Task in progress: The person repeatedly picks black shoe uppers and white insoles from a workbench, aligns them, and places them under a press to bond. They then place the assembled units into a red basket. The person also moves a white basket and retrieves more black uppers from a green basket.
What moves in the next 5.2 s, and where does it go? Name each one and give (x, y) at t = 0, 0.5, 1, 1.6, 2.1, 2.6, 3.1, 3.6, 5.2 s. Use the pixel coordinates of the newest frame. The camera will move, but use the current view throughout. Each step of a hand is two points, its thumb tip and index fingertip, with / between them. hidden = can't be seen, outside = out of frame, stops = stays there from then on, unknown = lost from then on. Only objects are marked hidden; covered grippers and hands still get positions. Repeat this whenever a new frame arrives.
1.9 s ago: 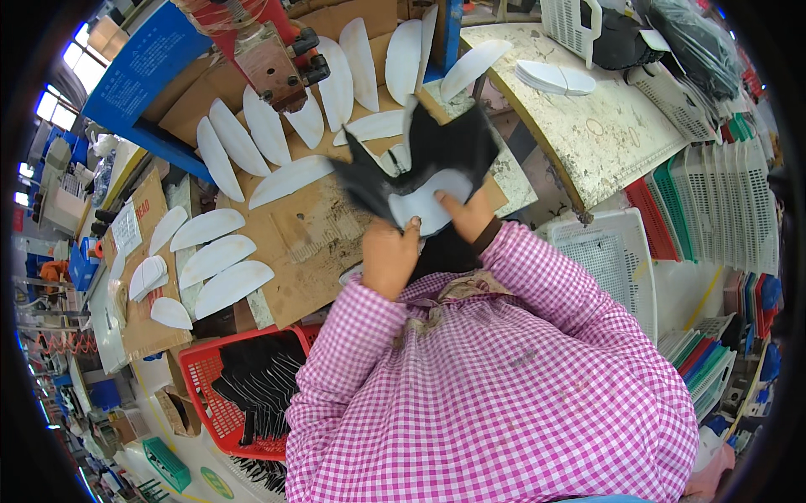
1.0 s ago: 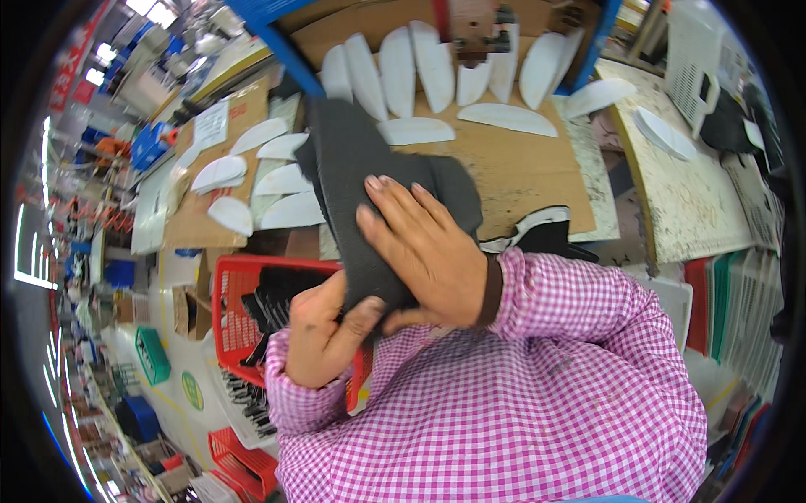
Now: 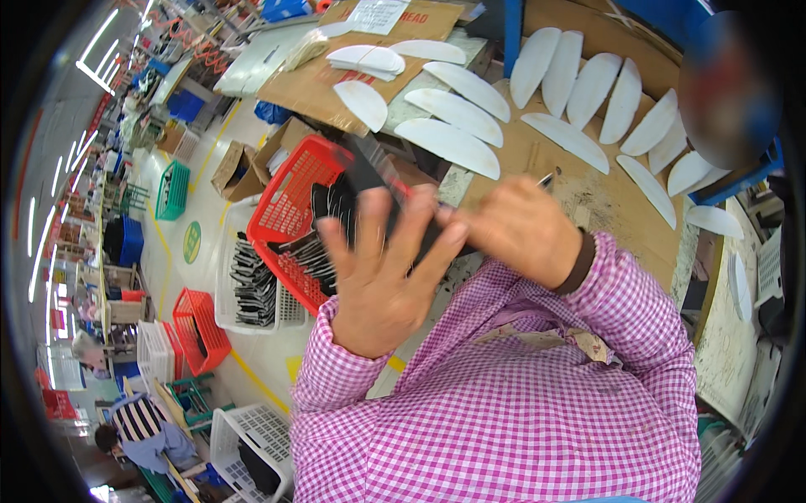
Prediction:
black shoe upper: (401, 201) (245, 159) (314, 218) hidden hidden hidden hidden hidden hidden
black shoe upper: (655, 304) (655, 304) (602, 309) (633, 274) (642, 235) (619, 162) (633, 119) (675, 222) (654, 162)
left hand: (421, 256)/(427, 213) (241, 211)/(241, 197) (303, 215)/(298, 203) (527, 272)/(554, 247) (533, 209)/(558, 191) (543, 166)/(546, 155) (490, 97)/(503, 98) (598, 165)/(607, 167) (567, 121)/(574, 131)
right hand: (484, 235)/(461, 213) (572, 220)/(565, 189) (613, 315)/(619, 294) (673, 256)/(671, 239) (643, 212)/(629, 194) (683, 241)/(660, 227) (673, 189)/(666, 181) (709, 305)/(710, 292) (714, 235)/(712, 225)

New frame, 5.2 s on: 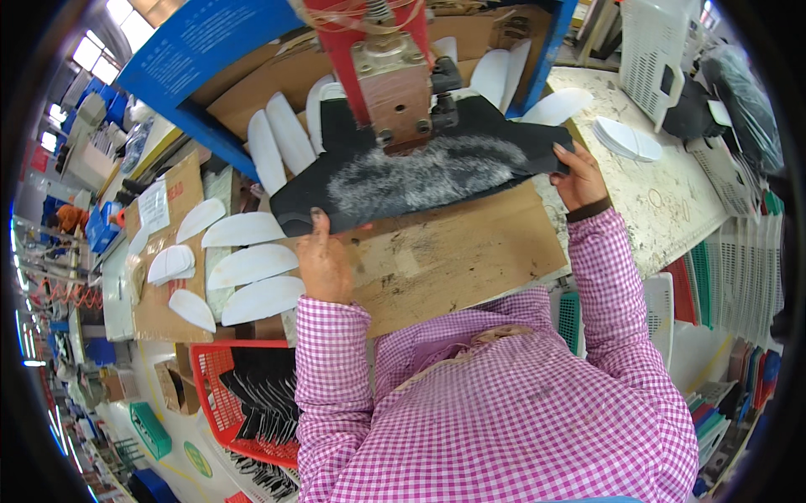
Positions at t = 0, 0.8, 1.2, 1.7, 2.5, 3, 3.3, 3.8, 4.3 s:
black shoe upper: (416, 166) (470, 186) (410, 206) (460, 281) (486, 301) stops
white half-moon insert: (557, 107) (557, 107) (557, 107) (557, 107) (564, 108) (458, 268) (451, 273) (467, 275) (524, 240)
left hand: (308, 217)/(325, 213) (349, 218)/(359, 210) (291, 261)/(303, 246) (360, 312)/(372, 311) (340, 294)/(348, 280) (452, 308)/(439, 197) (467, 322)/(426, 229) (487, 318)/(450, 230) (425, 333)/(433, 325)
right hand: (554, 144)/(544, 135) (609, 193)/(602, 178) (556, 203)/(548, 182) (586, 226)/(580, 213) (610, 121)/(608, 116) (543, 271)/(539, 267) (498, 254)/(496, 249) (488, 257)/(486, 257) (557, 249)/(554, 251)

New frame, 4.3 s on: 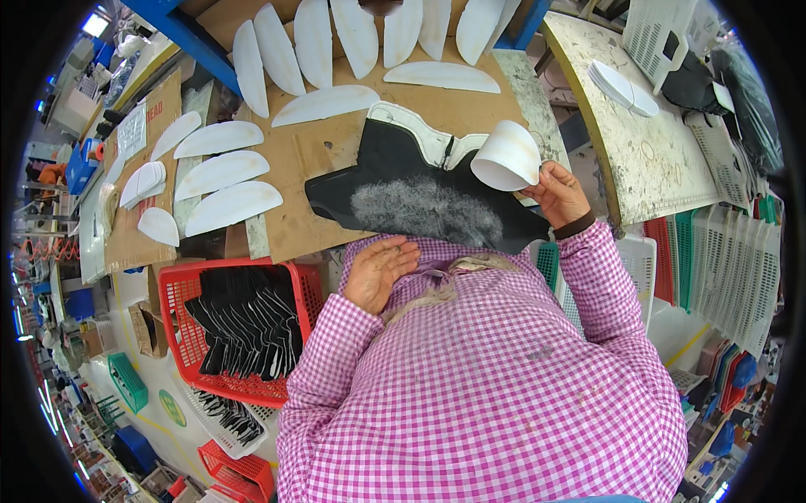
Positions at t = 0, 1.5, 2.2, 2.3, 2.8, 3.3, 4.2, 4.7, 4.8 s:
black shoe upper: (428, 191) (412, 160) (404, 152) (403, 153) (406, 160) (404, 165) (405, 164) (389, 160) (392, 164)
white half-moon insert: (508, 157) (472, 191) (399, 194) (399, 196) (412, 209) (405, 210) (422, 215) (402, 200) (408, 204)
left hand: (394, 247)/(404, 241) (419, 223)/(409, 195) (443, 232)/(423, 206) (443, 232)/(424, 204) (439, 235)/(429, 209) (446, 221)/(432, 189) (399, 197)/(393, 193) (376, 185)/(367, 180) (374, 188)/(358, 184)
right hand: (542, 171)/(539, 174) (517, 199)/(516, 194) (463, 222)/(452, 202) (463, 224)/(454, 206) (465, 233)/(456, 213) (448, 234)/(413, 204) (474, 248)/(463, 230) (485, 245)/(482, 237) (486, 246)/(484, 239)

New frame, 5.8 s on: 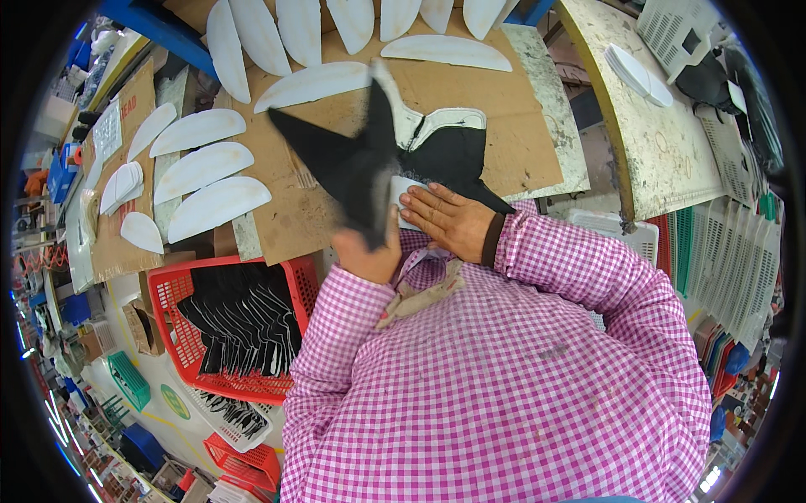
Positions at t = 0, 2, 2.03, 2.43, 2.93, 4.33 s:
black shoe upper: (401, 163) (404, 148) (404, 174) (339, 197) (245, 311) hidden
white half-moon insert: (403, 201) (418, 183) (413, 187) (351, 233) (262, 305) hidden
left hand: (393, 213)/(384, 189) (398, 225)/(384, 189) (406, 224)/(387, 186) (361, 223)/(342, 202) (180, 388)/(205, 350) (244, 387)/(228, 403)
right hand: (434, 243)/(406, 208) (441, 189)/(451, 143) (430, 195)/(435, 147) (385, 215)/(351, 172) (281, 285)/(245, 272) (263, 289)/(226, 281)

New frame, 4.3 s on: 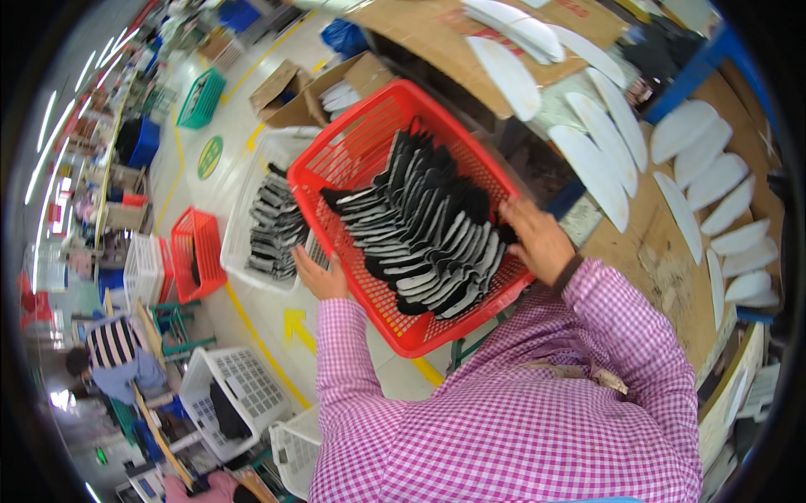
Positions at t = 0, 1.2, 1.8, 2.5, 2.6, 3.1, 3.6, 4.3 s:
red basket of black uppers: (413, 220) (304, 200) (251, 186) (258, 187) (265, 187) hidden hidden hidden
empty white plastic basket: (645, 477) (645, 477) (645, 477) (645, 477) (645, 477) (645, 477) (571, 487) outside
left hand: (337, 253)/(305, 244) (257, 320)/(245, 303) (249, 239)/(248, 247) (276, 179)/(255, 181) (337, 159)/(311, 146) (563, 187)/(562, 156) (541, 179)/(546, 154) (683, 317)/(705, 312)
right hand: (516, 249)/(509, 207) (371, 146)/(371, 124) (568, 242)/(562, 228) (598, 338)/(598, 322) (601, 343)/(602, 327) (607, 449)/(609, 443) (542, 435)/(550, 440) outside

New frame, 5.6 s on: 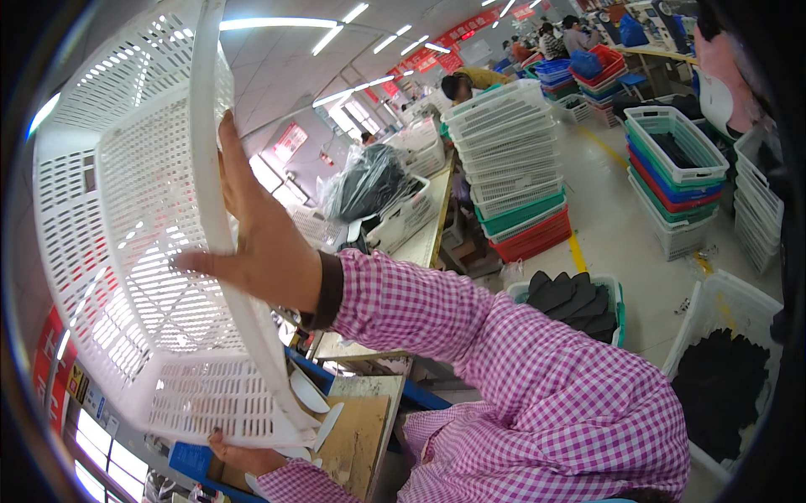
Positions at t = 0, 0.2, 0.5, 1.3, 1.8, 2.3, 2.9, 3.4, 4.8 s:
empty white plastic basket: (157, 239) (130, 331) outside outside outside outside outside outside outside
left hand: (214, 431)/(210, 409) outside/(192, 484) unknown
right hand: (187, 279)/(235, 121) (164, 300)/(175, 191) (173, 499)/(124, 440) outside outside outside outside outside (533, 352)/(534, 350)

